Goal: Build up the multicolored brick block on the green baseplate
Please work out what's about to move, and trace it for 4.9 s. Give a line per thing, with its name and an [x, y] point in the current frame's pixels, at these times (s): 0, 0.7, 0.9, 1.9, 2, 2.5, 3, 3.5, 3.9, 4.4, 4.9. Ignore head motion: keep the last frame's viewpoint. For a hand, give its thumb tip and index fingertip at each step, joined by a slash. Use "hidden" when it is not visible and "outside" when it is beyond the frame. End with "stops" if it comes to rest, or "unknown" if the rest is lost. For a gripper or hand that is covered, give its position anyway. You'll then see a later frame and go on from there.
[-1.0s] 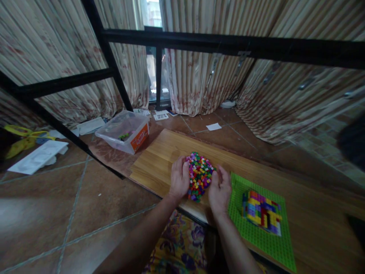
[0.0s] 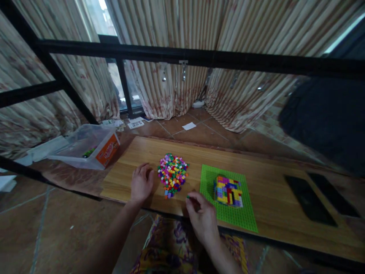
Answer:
right hand: [189, 200]/[187, 197] [232, 196]/[229, 191] [229, 188]/[224, 187] [227, 190]/[224, 187] [227, 190]/[223, 187] [228, 194]/[220, 187] [229, 195]/[227, 189] [173, 201]/[172, 196] [178, 194]/[174, 192] [181, 195]/[177, 193] [212, 199]/[207, 196]

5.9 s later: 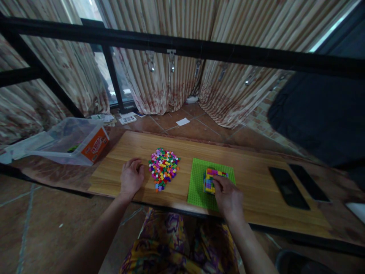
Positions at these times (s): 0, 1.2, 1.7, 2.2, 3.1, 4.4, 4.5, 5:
right hand: [216, 180]/[212, 178] [215, 180]/[212, 173] [214, 180]/[211, 174] [206, 197]/[204, 191] [170, 187]/[165, 188] [213, 182]/[210, 181] stops

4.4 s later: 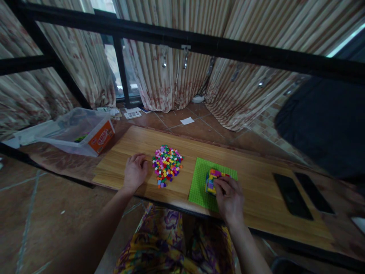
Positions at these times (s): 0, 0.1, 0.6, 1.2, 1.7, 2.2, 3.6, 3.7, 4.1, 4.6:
right hand: [216, 183]/[213, 182] [216, 184]/[212, 181] [216, 186]/[210, 181] [178, 196]/[175, 191] [165, 188]/[164, 187] [175, 190]/[170, 190] [175, 170]/[170, 169] [173, 167]/[168, 166] [171, 165]/[169, 168] [191, 187]/[183, 184]

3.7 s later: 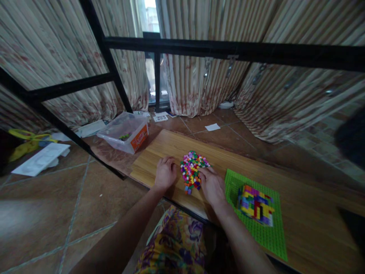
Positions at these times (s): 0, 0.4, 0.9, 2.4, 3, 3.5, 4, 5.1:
right hand: [202, 174]/[196, 172] [199, 171]/[197, 174] [223, 199]/[212, 194] [256, 201]/[251, 199] [256, 203]/[248, 201] [261, 205]/[254, 202] [257, 206]/[249, 200] [199, 194]/[194, 190]

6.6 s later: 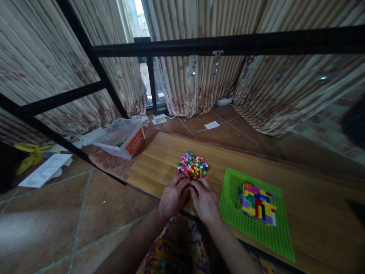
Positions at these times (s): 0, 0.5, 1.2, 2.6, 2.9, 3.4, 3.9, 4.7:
left hand: [188, 188]/[192, 182] [184, 186]/[189, 184] [186, 189]/[189, 181] [251, 195]/[249, 193] [251, 194]/[250, 195] [256, 196]/[245, 190] [259, 198]/[247, 190] [182, 188]/[182, 187]
right hand: [194, 187]/[190, 184] [195, 185]/[189, 184] [197, 187]/[193, 188] [304, 230]/[292, 221] [304, 224]/[293, 217] [299, 219]/[288, 212] [283, 215]/[273, 208] [278, 217]/[272, 210]

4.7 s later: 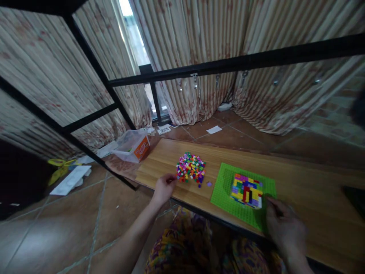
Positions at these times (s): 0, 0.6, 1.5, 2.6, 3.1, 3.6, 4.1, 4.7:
left hand: [179, 181]/[180, 181] [185, 177]/[187, 178] [192, 175]/[195, 172] [232, 185]/[237, 177] [232, 185]/[235, 175] [218, 188]/[222, 179] [186, 175]/[188, 174] [187, 175]/[189, 175]

